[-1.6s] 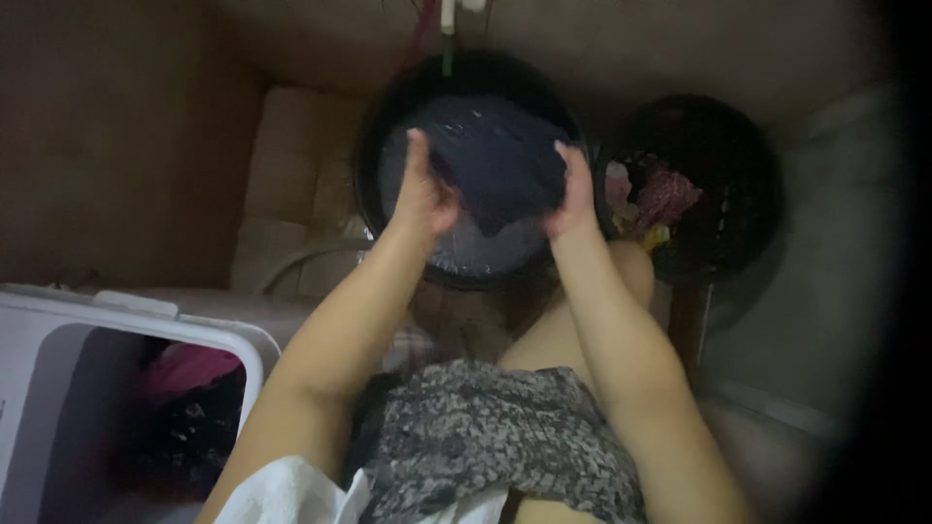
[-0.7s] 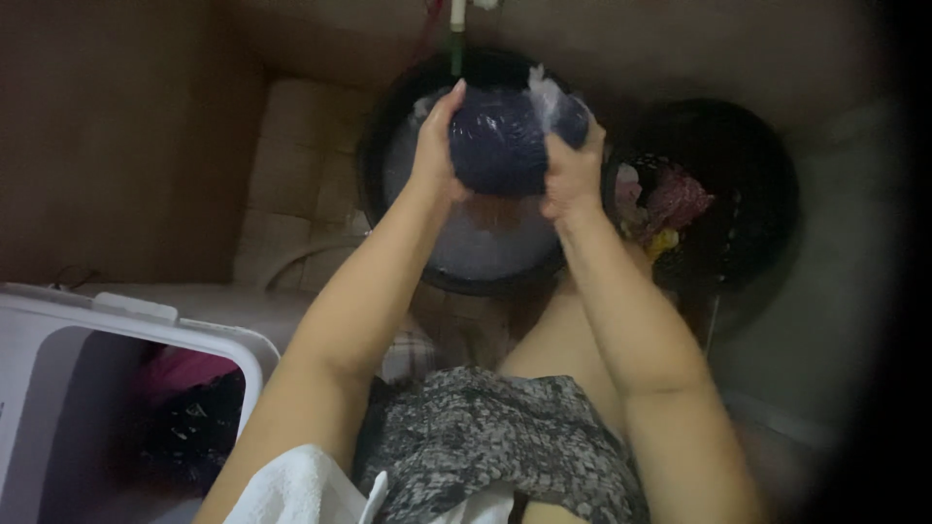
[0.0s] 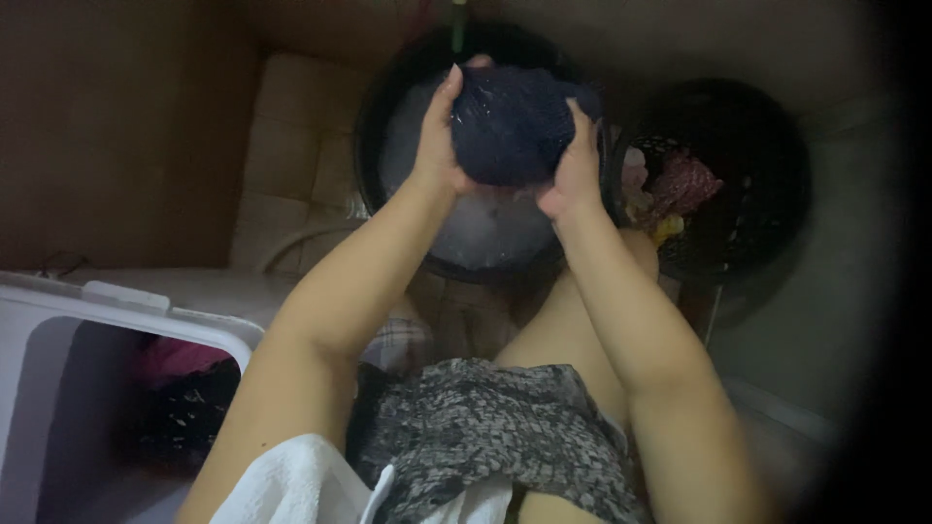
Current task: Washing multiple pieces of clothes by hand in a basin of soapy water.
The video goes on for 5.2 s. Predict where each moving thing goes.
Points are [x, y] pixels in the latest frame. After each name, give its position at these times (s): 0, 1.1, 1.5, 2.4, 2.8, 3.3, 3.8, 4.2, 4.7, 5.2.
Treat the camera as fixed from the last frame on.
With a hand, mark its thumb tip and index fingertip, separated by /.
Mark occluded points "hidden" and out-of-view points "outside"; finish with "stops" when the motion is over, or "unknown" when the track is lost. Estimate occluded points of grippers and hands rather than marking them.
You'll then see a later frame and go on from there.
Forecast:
dark navy garment: [513, 125] [473, 213] [483, 253] [108, 427] hidden hidden hidden hidden hidden hidden
small orange-brown cloth: [491, 163] [491, 163] [491, 163] [491, 163] [491, 163] [491, 163] [480, 209] [532, 193] [519, 198] [529, 192]
left hand: [445, 69]/[495, 67] [545, 200]/[549, 199] [525, 215]/[524, 216] outside/[57, 396] [252, 293]/[245, 276] [438, 273]/[440, 249] [443, 266]/[445, 224] [502, 213]/[498, 182] [540, 218]/[514, 154] [549, 178]/[535, 183]
right hand: [581, 103]/[565, 83] [460, 249]/[458, 244] [458, 265]/[449, 242] [140, 409]/[114, 365] [344, 280]/[345, 250] [504, 223]/[514, 208] [489, 235]/[491, 215] [568, 205]/[575, 201] [541, 177]/[508, 175] [550, 140]/[530, 156]

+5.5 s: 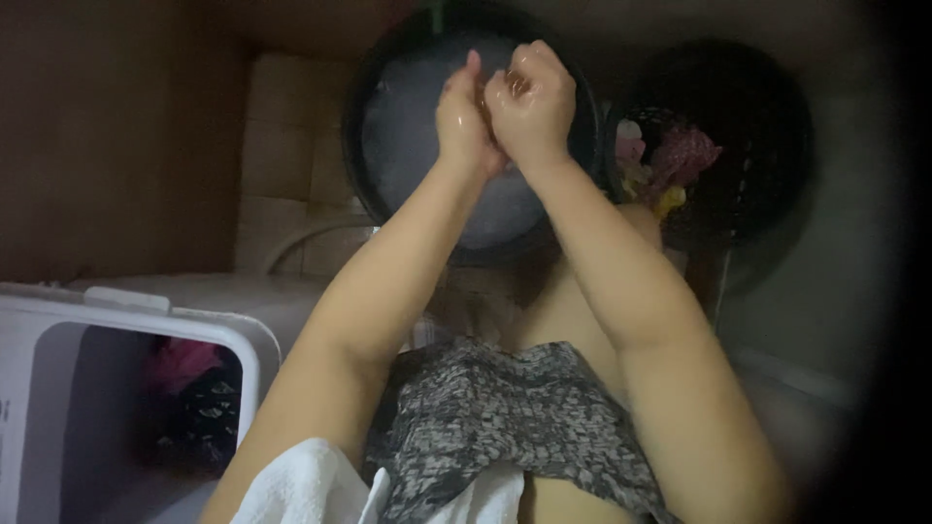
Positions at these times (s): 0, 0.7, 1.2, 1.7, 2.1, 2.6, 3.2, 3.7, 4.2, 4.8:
small orange-brown cloth: [504, 93] [435, 186] [191, 458] hidden hidden hidden hidden hidden hidden hidden
black plastic laundry basket: [709, 146] [709, 146] [709, 146] [709, 146] [709, 146] [684, 165] [685, 162] [742, 186] [733, 216] [644, 237]
yellow and white floral garment: [668, 201] [668, 201] [668, 201] [668, 201] [668, 201] [668, 201] [668, 201] [668, 201] [668, 201] [643, 278]
red and white patterned garment: [684, 154] [684, 154] [684, 154] [684, 154] [684, 154] [684, 154] [684, 154] [684, 154] [684, 154] [627, 175]
left hand: [468, 59]/[482, 72] [394, 146]/[415, 159] [65, 396]/[66, 391] [498, 248]/[487, 243] [590, 220]/[581, 211] [594, 196]/[583, 180] [598, 196]/[573, 201] [631, 212]/[613, 213] [578, 289]/[574, 256] [633, 254]/[647, 234]
right hand: [500, 75]/[518, 88] [444, 155]/[446, 158] [309, 272]/[292, 259] [549, 214]/[545, 205] [688, 223]/[685, 223] [682, 249]/[683, 262] [717, 222]/[723, 226] [817, 219]/[841, 236] [781, 323]/[803, 309] [671, 343]/[703, 334]

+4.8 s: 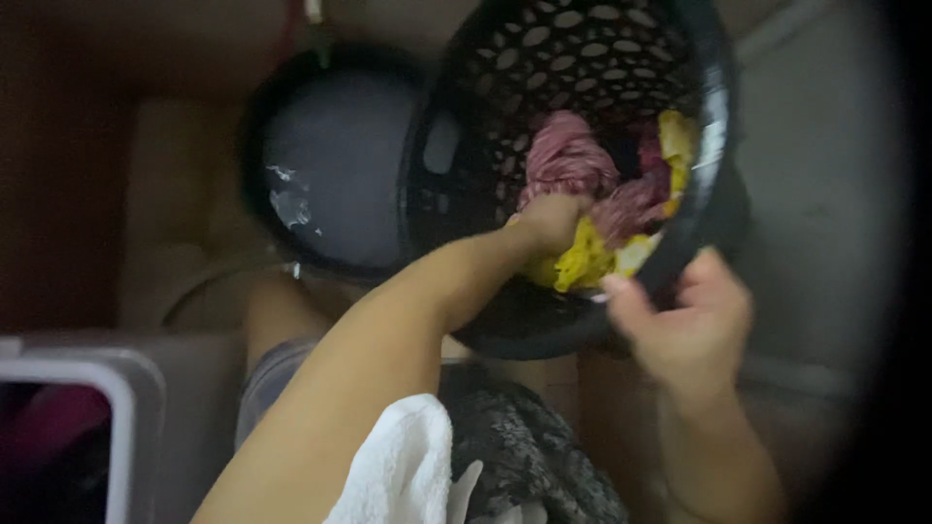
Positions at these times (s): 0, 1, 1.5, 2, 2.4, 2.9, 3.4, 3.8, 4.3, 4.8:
black plastic laundry basket: [571, 167] [617, 183] [593, 208] [605, 214] [619, 196] [598, 192] [580, 169] [571, 188] [597, 149] [602, 149]
yellow and white floral garment: [594, 253] [417, 160] [422, 152] [316, 171] [282, 178] stops
red and white patterned garment: [568, 160] [396, 138] [298, 125] stops
dark magenta patterned garment: hidden [668, 210] [668, 210] [668, 210] [668, 210] [642, 163] [360, 92] [319, 133] [391, 79] [391, 79]
small pale pink cloth: hidden [644, 290] [644, 290] [644, 290] [644, 290] [614, 253] [374, 216] [269, 191] [356, 178] [356, 178]
mustard yellow garment: hidden hidden [690, 184] [690, 184] [690, 184] [690, 184] [690, 184] [690, 184] [690, 184] [668, 171]
black garment with white print: hidden hidden hidden hidden hidden hidden [637, 233] [637, 233] [637, 233] [625, 250]
left hand: [580, 229]/[591, 209] [326, 136]/[352, 124] [480, 183]/[488, 135] [442, 183]/[441, 119] [641, 282]/[706, 198] [619, 199]/[626, 158] [282, 72]/[293, 62] [333, 157]/[327, 142] [591, 237]/[660, 153] [639, 220]/[660, 184]
right hand: [616, 281]/[644, 267] [709, 272]/[731, 258] [665, 314]/[705, 290] [675, 312]/[710, 297] [646, 342]/[680, 315] [657, 316]/[693, 311] [679, 284]/[701, 269] [657, 303]/[699, 272] [613, 297]/[650, 278] [589, 347]/[626, 323]

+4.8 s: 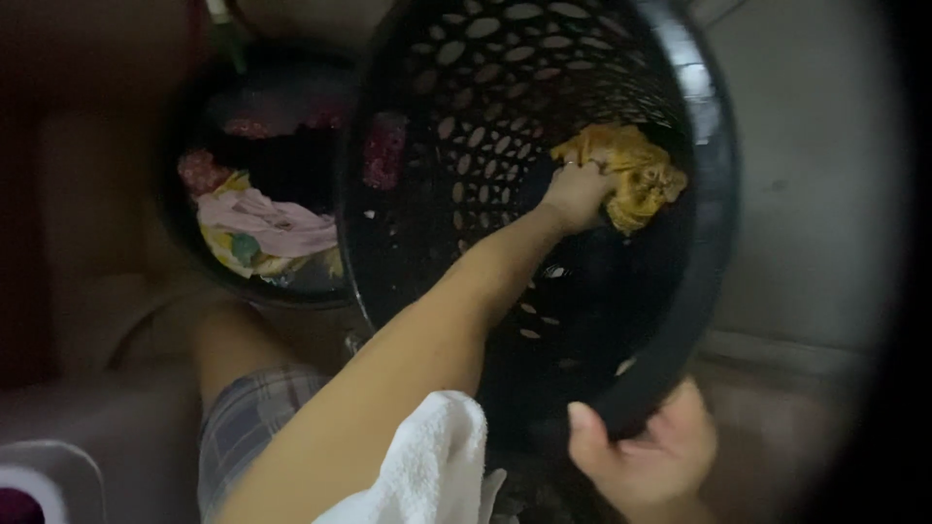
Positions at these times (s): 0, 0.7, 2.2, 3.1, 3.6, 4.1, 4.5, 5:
black plastic laundry basket: [542, 204] [535, 227] [443, 226] [505, 108] [517, 85] [517, 116] [473, 96] [473, 96]
mustard yellow garment: [629, 170] hidden [250, 139] stops
black garment with white print: [597, 255] hidden [265, 211] [265, 211] [265, 211] [265, 211] [265, 211] [236, 153]
hot pink cloth: hidden [642, 222] [555, 146] [138, 187] [128, 77] stops
dark royal blue cloth: hidden [580, 212] [579, 223] [287, 167] [306, 212] [317, 229] [300, 182] [205, 71]
light blue cloth: hidden [572, 248] [551, 213] hidden hidden hidden [304, 210] [241, 107]
right hand: [571, 416]/[610, 380] [659, 337]/[707, 314] [559, 411]/[590, 387] unknown

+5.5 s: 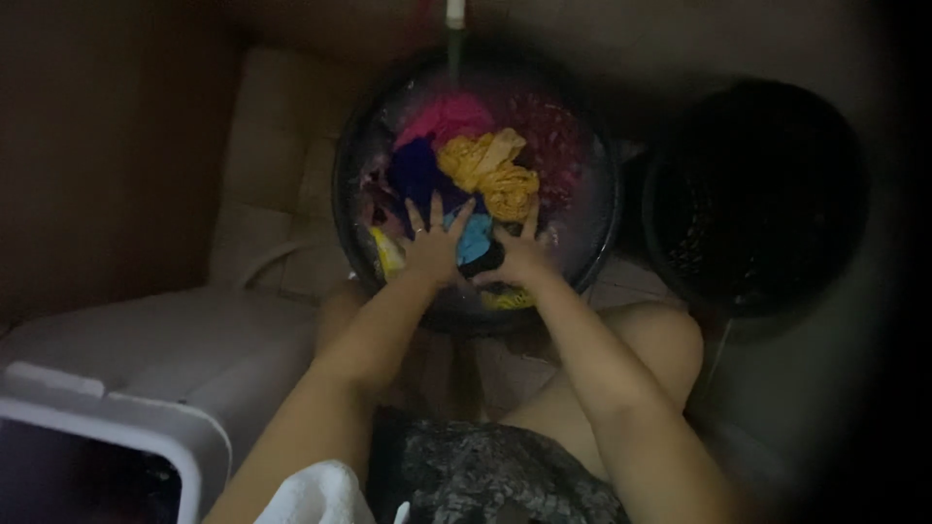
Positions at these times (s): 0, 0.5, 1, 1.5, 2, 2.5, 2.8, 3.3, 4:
dark magenta patterned garment: [548, 134] [548, 134] [550, 205] [552, 276] [587, 250] [557, 247] [538, 245] [505, 241] [567, 193]
small pale pink cloth: hidden hidden hidden [472, 257] [474, 271] [473, 256] [472, 245] [471, 225] [506, 170]
mustard yellow garment: [491, 170] [491, 170] [511, 167] [540, 171] [527, 169] [527, 169] [527, 169] [527, 169] hidden
black garment with white print: [488, 255] [476, 251] [540, 229] [582, 230] [543, 208] [515, 198] [506, 186] [525, 212] [629, 179]
dark royal blue cloth: [422, 175] [410, 168] [443, 194] [452, 186] [418, 183] stops
light blue cloth: [472, 237] [458, 226] [474, 220] [503, 199] [482, 208] [466, 210] [450, 196] [473, 181] [522, 77]
left hand: [464, 284]/[472, 197] [421, 248]/[451, 195] [454, 240]/[444, 194] [458, 231]/[450, 160] [468, 293]/[484, 221] [464, 247]/[458, 215] [457, 233]/[446, 224] [491, 228]/[470, 192] [536, 170]/[495, 92]
right hand: [472, 284]/[494, 224] [511, 259]/[502, 222] [548, 224]/[557, 184] [610, 227]/[635, 183] [489, 304]/[506, 223] [477, 273]/[507, 235] [506, 250]/[514, 228] [520, 241]/[533, 204] [602, 179]/[661, 107]

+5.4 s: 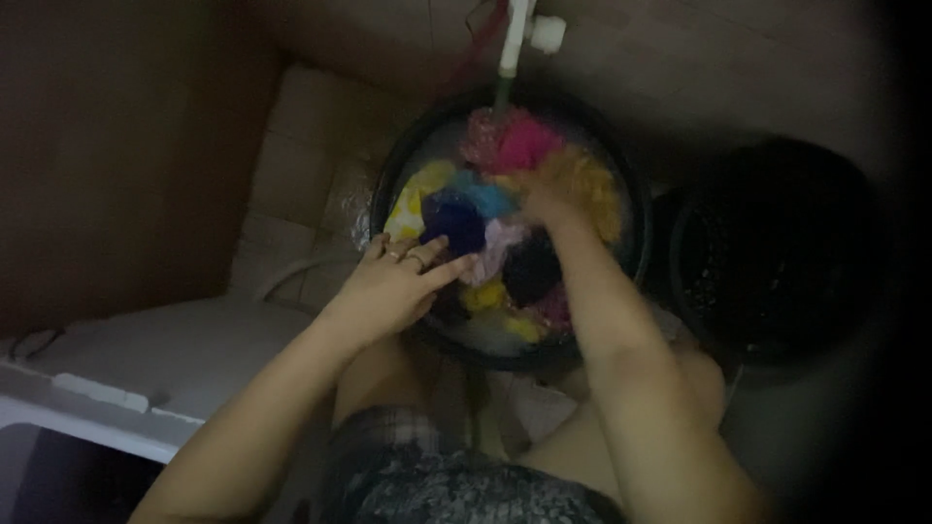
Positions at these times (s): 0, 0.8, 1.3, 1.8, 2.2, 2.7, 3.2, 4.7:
dark magenta patterned garment: [555, 309] [555, 309] [555, 309] [555, 309] [573, 306] [605, 303] [614, 268] [614, 268]
mustard yellow garment: [582, 189] [657, 216] [531, 291] [504, 266] [517, 251] [613, 233] [547, 215] [547, 215]
hot pink cloth: [526, 146] [667, 120] [534, 197] stops
light blue cloth: [485, 196] [612, 180] [519, 247] [519, 247] [519, 247] [519, 247] hidden hidden
left hand: [430, 295]/[472, 256] [432, 300]/[465, 254] [430, 309]/[460, 253] [412, 308]/[437, 253] [406, 307]/[434, 256] [431, 303]/[459, 245] [439, 298]/[460, 240] [453, 279]/[472, 232]
right hand: [506, 228]/[501, 175] [705, 178]/[746, 138] [575, 280]/[584, 250] [498, 266]/[503, 236] [512, 253]/[512, 230] [690, 285]/[687, 269] [520, 310]/[517, 249] [509, 262]/[501, 243]

